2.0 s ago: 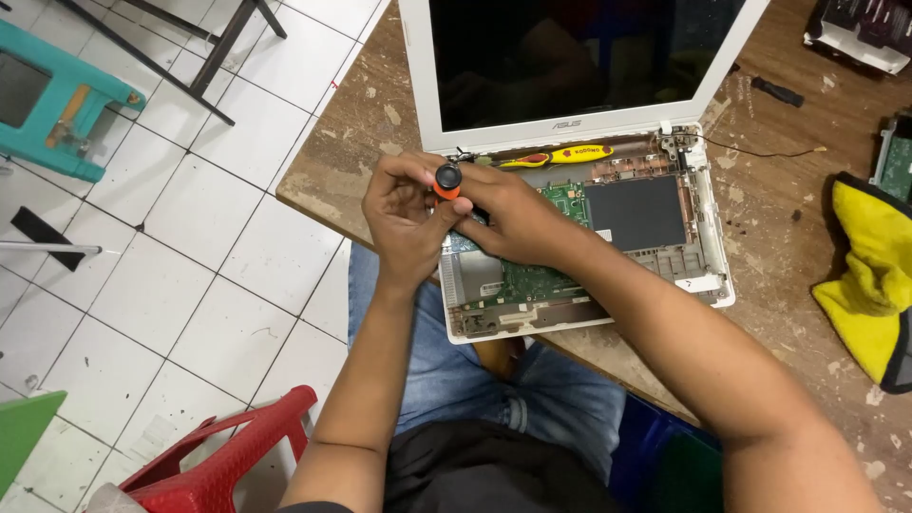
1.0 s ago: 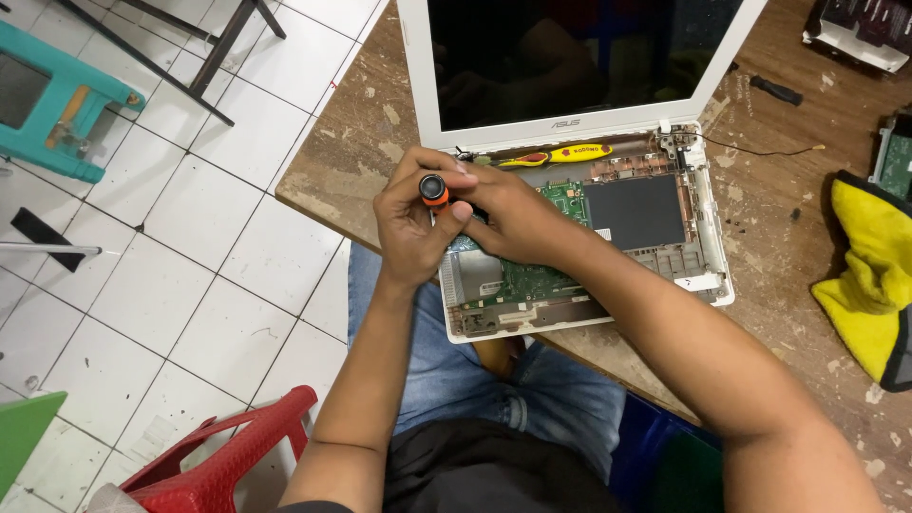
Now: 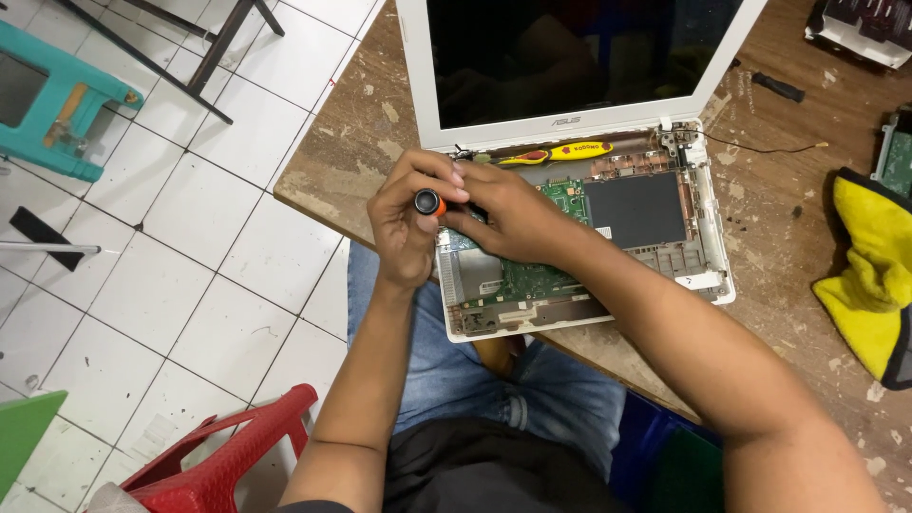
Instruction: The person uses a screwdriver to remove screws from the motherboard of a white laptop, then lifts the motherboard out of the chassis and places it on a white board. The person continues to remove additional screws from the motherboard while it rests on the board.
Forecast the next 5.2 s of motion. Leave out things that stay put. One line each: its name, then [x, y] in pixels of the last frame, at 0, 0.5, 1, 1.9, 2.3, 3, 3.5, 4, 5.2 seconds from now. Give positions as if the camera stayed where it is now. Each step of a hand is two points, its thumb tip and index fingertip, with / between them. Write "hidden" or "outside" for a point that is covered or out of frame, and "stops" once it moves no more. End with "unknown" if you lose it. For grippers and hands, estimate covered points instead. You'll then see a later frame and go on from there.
orange and black screwdriver: [432, 205] [405, 224] [435, 216] [436, 199] [445, 189] [458, 186] [457, 196] [460, 200] [444, 201]
left hand: [432, 225]/[464, 199] [473, 216]/[450, 206] [468, 225]/[470, 220] [471, 205]/[457, 182] [409, 199]/[468, 164] [468, 198]/[466, 173] [483, 211]/[455, 178] [480, 216]/[468, 187] [475, 219]/[466, 190]

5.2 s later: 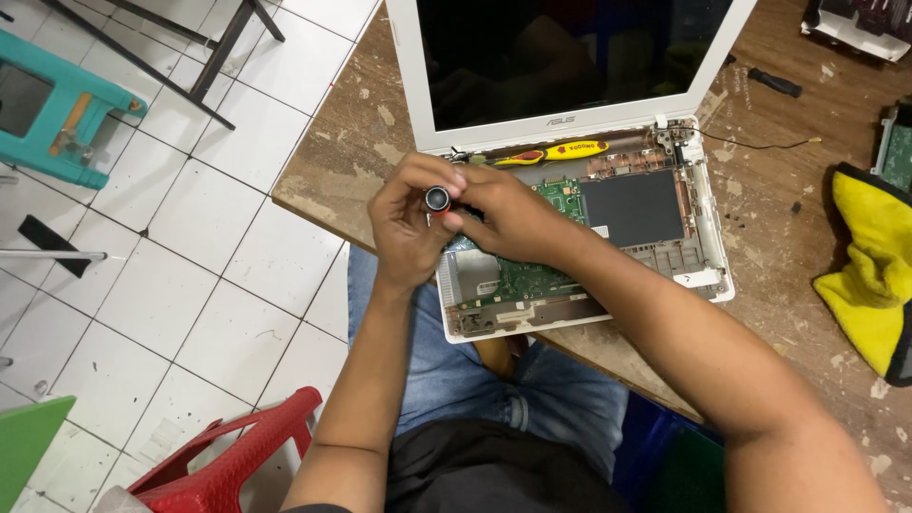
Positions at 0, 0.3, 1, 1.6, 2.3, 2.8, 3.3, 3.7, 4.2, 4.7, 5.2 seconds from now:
orange and black screwdriver: [437, 204] [442, 200] [394, 187] [383, 183] [377, 184] [379, 182] [381, 181] [398, 189] [436, 198] [440, 202] [440, 215]
left hand: [469, 221]/[460, 192] [456, 215]/[471, 189] [401, 193]/[401, 158] [375, 184]/[388, 155] [363, 184]/[377, 157] [365, 183]/[380, 155] [362, 182]/[386, 150] [378, 193]/[403, 145] [431, 200]/[450, 158] [431, 203]/[461, 164] [430, 217]/[462, 180]
right hand: [440, 218]/[439, 207] [438, 216]/[435, 210] [438, 215]/[425, 201] [439, 216]/[422, 203] [439, 212]/[433, 206] [437, 214]/[426, 200] [439, 218]/[418, 189] [448, 212]/[428, 182] [453, 206]/[434, 177] [459, 207]/[439, 178] [452, 211]/[444, 187]

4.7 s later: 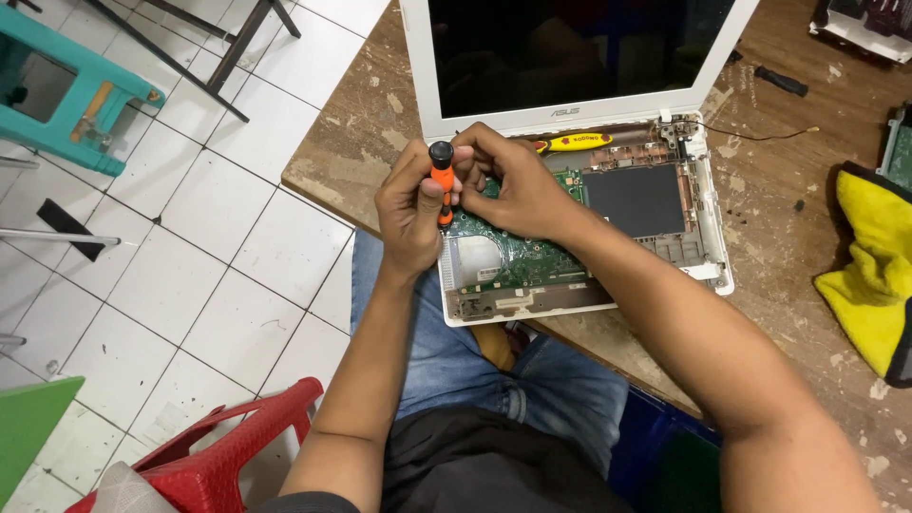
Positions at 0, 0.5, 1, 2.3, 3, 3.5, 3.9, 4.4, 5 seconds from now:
orange and black screwdriver: [443, 182] [443, 195] [431, 193] [453, 220] [431, 213] [437, 223] [440, 218] [429, 212] [419, 208]
left hand: [434, 181]/[465, 147] [433, 195]/[466, 163] [416, 193]/[453, 156] [467, 222]/[474, 196] [457, 218]/[434, 193] [457, 225]/[441, 213] [447, 233]/[440, 209] [415, 229]/[389, 197] [421, 219]/[379, 189]
right hand: [463, 192]/[444, 161] [456, 195]/[448, 171] [442, 195]/[439, 171] [453, 208]/[438, 184] [447, 199]/[440, 186] [457, 207]/[452, 202] [546, 206]/[548, 203] [772, 210]/[792, 209] [839, 207]/[826, 201]

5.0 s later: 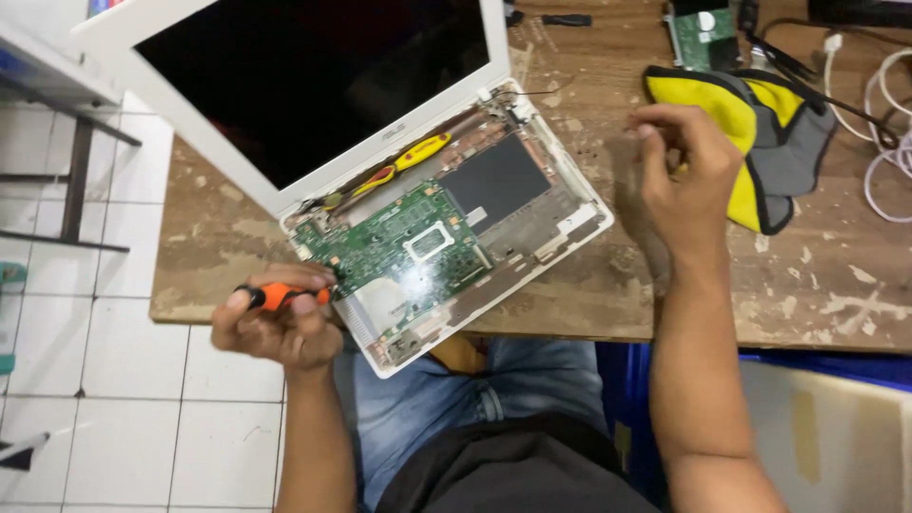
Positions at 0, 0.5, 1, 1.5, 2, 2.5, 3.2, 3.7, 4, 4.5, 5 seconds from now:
orange and black screwdriver: [288, 296] [282, 306] [278, 293] [277, 293] [281, 300] [301, 291] [303, 286] [305, 283] [284, 293] [274, 298] [312, 278]
left hand: [296, 304]/[234, 302] [302, 352]/[273, 292] [315, 381]/[278, 281] [320, 371]/[277, 284] [299, 326]/[267, 281] [328, 305]/[337, 272] [333, 289]/[311, 286] [331, 286]/[326, 272] [301, 321]/[321, 251] [323, 302]/[316, 270] [337, 281]/[336, 245]
right hand: [650, 121]/[638, 121] [354, 318]/[334, 278] [310, 305]/[309, 282] [310, 306]/[306, 281] [310, 313]/[302, 286] [305, 314]/[299, 292] [313, 308]/[313, 286] [306, 310]/[302, 296] [299, 309]/[298, 304] [320, 301]/[315, 290] [313, 300]/[315, 285]

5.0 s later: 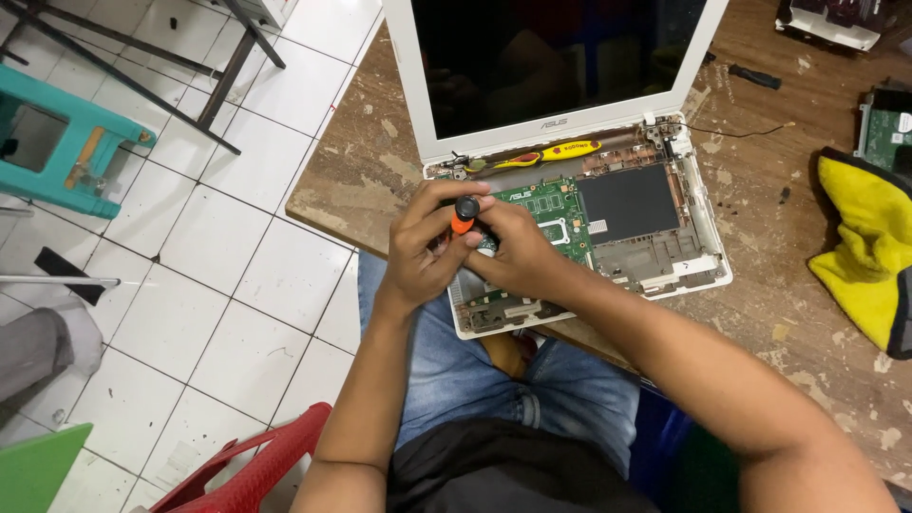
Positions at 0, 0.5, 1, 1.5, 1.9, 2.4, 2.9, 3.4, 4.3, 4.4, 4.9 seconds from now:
orange and black screwdriver: [462, 221] [459, 208] [442, 213] [457, 221] [459, 220] [450, 217] [437, 222] [448, 214] [434, 218] stops
left hand: [483, 232]/[492, 200] [460, 221]/[476, 204] [425, 233]/[475, 205] [480, 234]/[466, 215] [472, 232]/[472, 216] [455, 236]/[480, 214] [440, 238]/[414, 163] [468, 228]/[421, 170] [434, 252]/[460, 204] [427, 233]/[465, 203] [435, 241]/[475, 201]
right hand: [443, 243]/[448, 230] [441, 243]/[446, 237] [445, 237]/[441, 233] [448, 242]/[445, 224] [437, 246]/[438, 228] [437, 244]/[433, 244] [440, 241]/[427, 240] [447, 237]/[453, 228] [439, 240]/[431, 233] stops

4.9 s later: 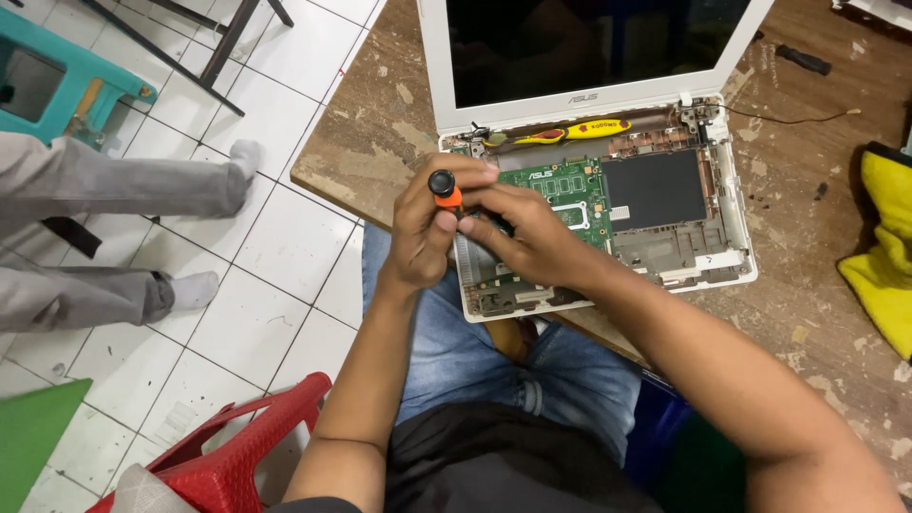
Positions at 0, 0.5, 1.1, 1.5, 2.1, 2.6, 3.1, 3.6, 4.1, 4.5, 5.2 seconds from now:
orange and black screwdriver: [447, 197] [453, 199] [451, 197] [457, 195] [460, 193] [454, 210] [462, 212] [467, 203] [456, 212] [451, 208] [468, 198]
left hand: [450, 219]/[494, 178] [484, 229]/[486, 194] [473, 226]/[490, 189] [448, 208]/[493, 174] [466, 213]/[485, 198] [490, 221]/[470, 205] [496, 229]/[464, 216] [470, 223]/[500, 187] [484, 236]/[487, 191] [496, 221]/[468, 202] [477, 213]/[476, 193]

